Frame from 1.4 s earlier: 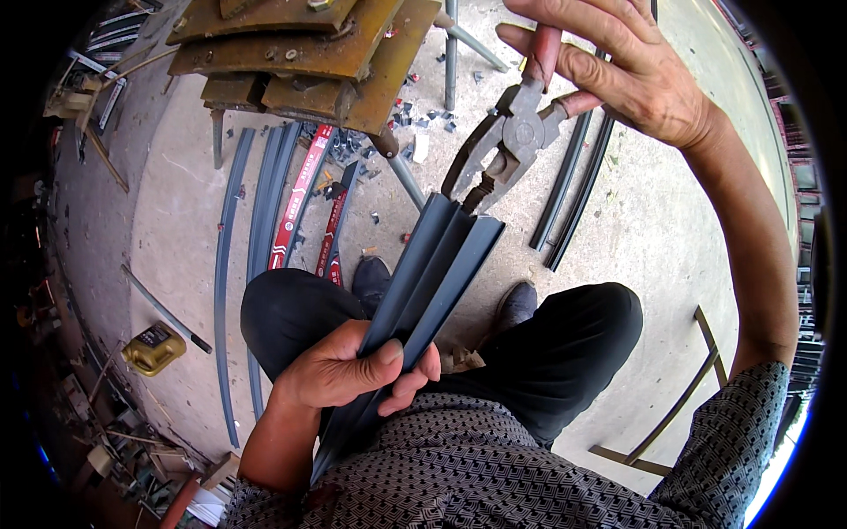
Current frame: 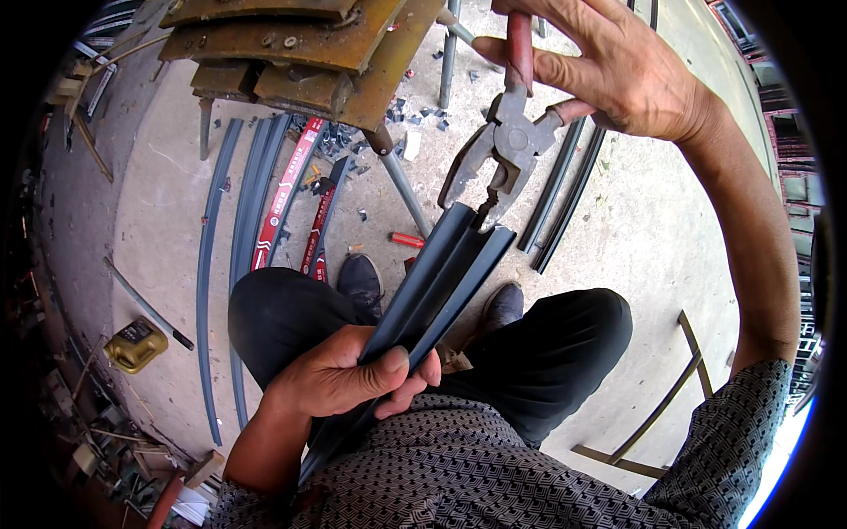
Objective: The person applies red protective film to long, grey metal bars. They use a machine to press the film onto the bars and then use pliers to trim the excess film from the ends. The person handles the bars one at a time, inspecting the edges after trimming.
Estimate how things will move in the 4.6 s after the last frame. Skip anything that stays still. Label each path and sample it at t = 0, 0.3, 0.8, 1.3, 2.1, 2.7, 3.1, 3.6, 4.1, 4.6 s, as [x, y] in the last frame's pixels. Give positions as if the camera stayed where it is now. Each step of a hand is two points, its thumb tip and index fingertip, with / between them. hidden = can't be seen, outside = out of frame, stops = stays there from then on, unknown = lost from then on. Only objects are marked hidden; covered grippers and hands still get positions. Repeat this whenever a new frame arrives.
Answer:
red-handled pliers: [519, 122] [519, 130] [517, 129] [519, 131] [562, 116] [552, 181] [543, 190] [554, 212] [487, 282] [458, 295]
grey metal bar with red film: [392, 348] [391, 350] [391, 352] [393, 349] [396, 345] [376, 366] [361, 391] [348, 394] [336, 371] [333, 372]
left hand: [402, 360]/[435, 377] [405, 362]/[437, 375] [406, 363]/[438, 375] [406, 359]/[437, 372] [404, 360]/[433, 370] [356, 363]/[423, 331] [317, 388]/[410, 285] [350, 405]/[407, 320] [335, 339]/[393, 342] [333, 330]/[395, 340]
right hand: [530, 95]/[487, 28] [543, 119]/[499, 45] [545, 143]/[486, 53] [544, 148]/[497, 70] [572, 115]/[536, 97] [569, 209]/[537, 177] [544, 249]/[518, 193] [526, 270]/[519, 216] [464, 303]/[462, 285] [440, 298]/[443, 303]

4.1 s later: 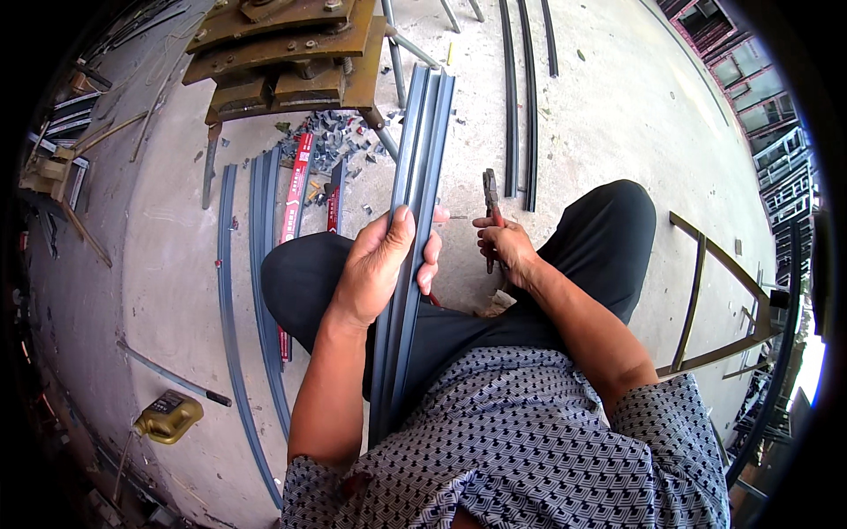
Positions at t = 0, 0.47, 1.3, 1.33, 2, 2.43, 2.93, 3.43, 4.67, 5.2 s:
red-handled pliers: [494, 212] [476, 234] [448, 226] [449, 227] [456, 192] stops
grey metal bar with red film: [406, 258] [403, 266] [397, 218] [399, 218] [414, 233] [419, 222] [431, 209] [430, 213] [424, 215] [423, 207]
left hand: [402, 210]/[446, 217] [399, 200]/[447, 215] [347, 219]/[438, 230] [350, 220]/[439, 231] [385, 217]/[436, 237] [399, 224]/[419, 249] [437, 239]/[418, 252] [446, 242]/[412, 237] [418, 238]/[413, 245] [405, 221]/[418, 259]
right hand: [483, 236]/[474, 227] [461, 244]/[465, 248] [446, 237]/[446, 244] [446, 237]/[446, 243] [412, 178]/[411, 179] [427, 117]/[406, 130] [431, 140]/[395, 130] [428, 155]/[397, 133] [425, 160]/[401, 140] [435, 152]/[406, 141]

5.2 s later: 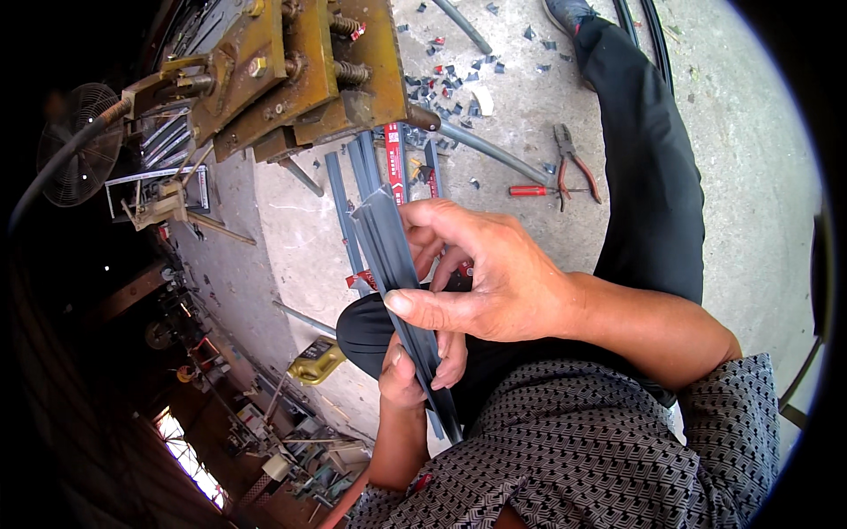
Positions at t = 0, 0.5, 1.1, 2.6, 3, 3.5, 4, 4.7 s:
grey metal bar with red film: [416, 337] [411, 336] [414, 333] [422, 335] [428, 333] [438, 335] [439, 334] [441, 318]
left hand: [389, 362]/[446, 345] [373, 344]/[436, 328] [374, 337]/[439, 341] [376, 324]/[462, 317] [399, 348]/[458, 339] [420, 361]/[451, 351] [426, 363]/[449, 352] [446, 370]/[456, 344]
right hand: [397, 307]/[402, 239] [401, 298]/[409, 238] [412, 287]/[405, 225] [409, 284]/[442, 247] [430, 279]/[428, 242] [431, 277]/[439, 245] [435, 276]/[438, 251] [424, 219]/[415, 173]

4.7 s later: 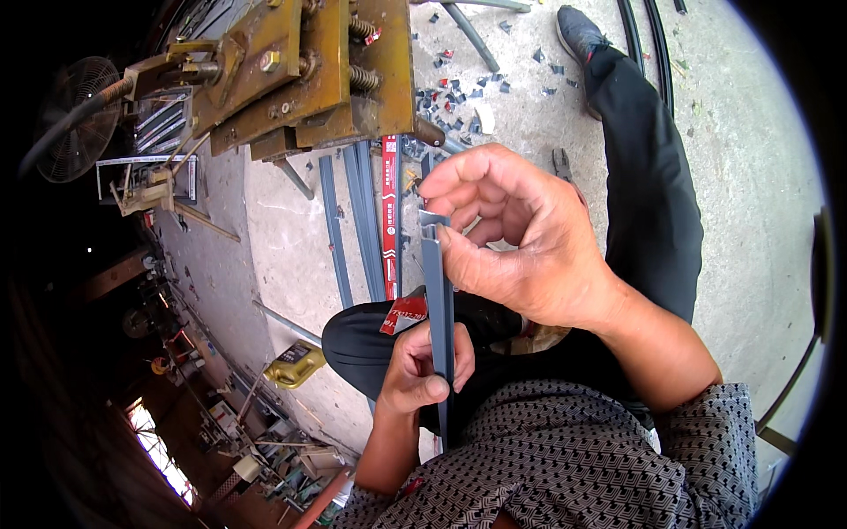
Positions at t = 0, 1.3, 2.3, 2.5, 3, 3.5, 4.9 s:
grey metal bar with red film: [441, 341] [452, 334] [407, 378] [390, 385] [404, 388] [400, 352] [374, 301]
left hand: [441, 392]/[448, 364] [460, 388]/[453, 365] [427, 409]/[435, 395] [415, 431]/[427, 419] [432, 433]/[442, 432] [423, 423]/[430, 421] [381, 393]/[390, 404]
right hand: [434, 243]/[429, 195] [468, 188]/[454, 202] [392, 291]/[389, 289] [362, 301]/[356, 293] [313, 316]/[346, 250] [336, 228]/[361, 196] [342, 182]/[357, 173]

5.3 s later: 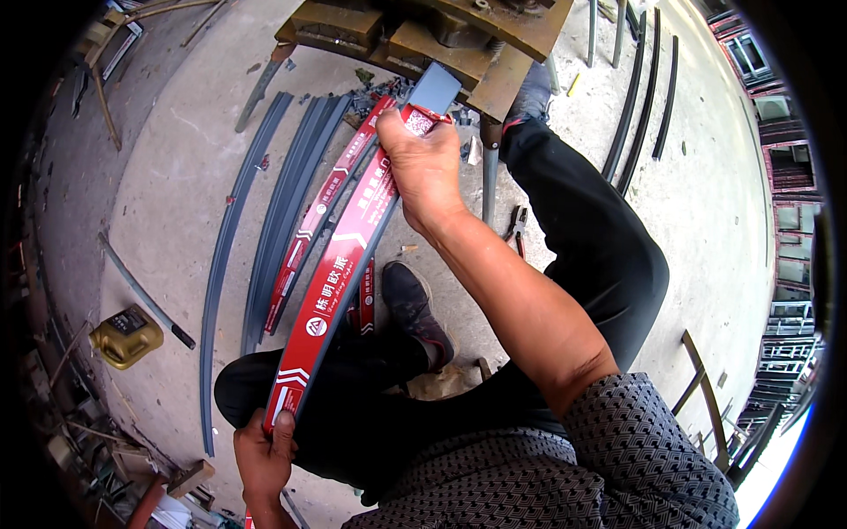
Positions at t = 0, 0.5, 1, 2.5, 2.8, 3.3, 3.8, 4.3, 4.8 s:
left hand: [287, 411]/[284, 425] [285, 412]/[285, 428] [285, 413]/[284, 427] [265, 418]/[263, 436] [283, 418]/[280, 435] [289, 417]/[284, 436] [300, 421]/[289, 438] [302, 420]/[300, 433] [304, 407]/[295, 426]

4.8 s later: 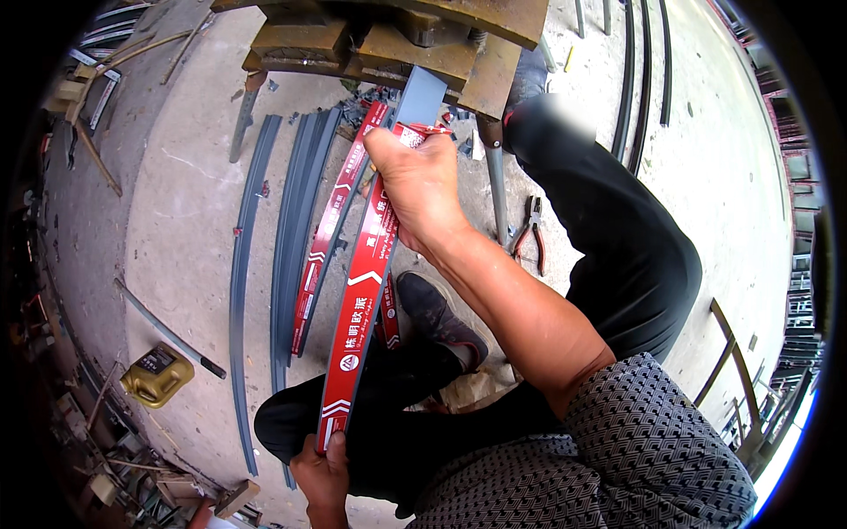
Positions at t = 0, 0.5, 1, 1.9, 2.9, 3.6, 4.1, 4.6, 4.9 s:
left hand: [338, 430]/[332, 447] [340, 428]/[329, 444] [338, 428]/[330, 445] [334, 456]/[331, 457] [332, 451]/[330, 459] [333, 450]/[332, 458] [331, 438]/[335, 451] stops
right hand: [368, 140]/[379, 141] [370, 144]/[376, 145] [370, 143]/[379, 146] [369, 134]/[370, 146] [367, 137]/[368, 145] [363, 141]/[370, 138] [361, 136]/[379, 138] [348, 197]/[363, 180] [346, 200]/[363, 184]

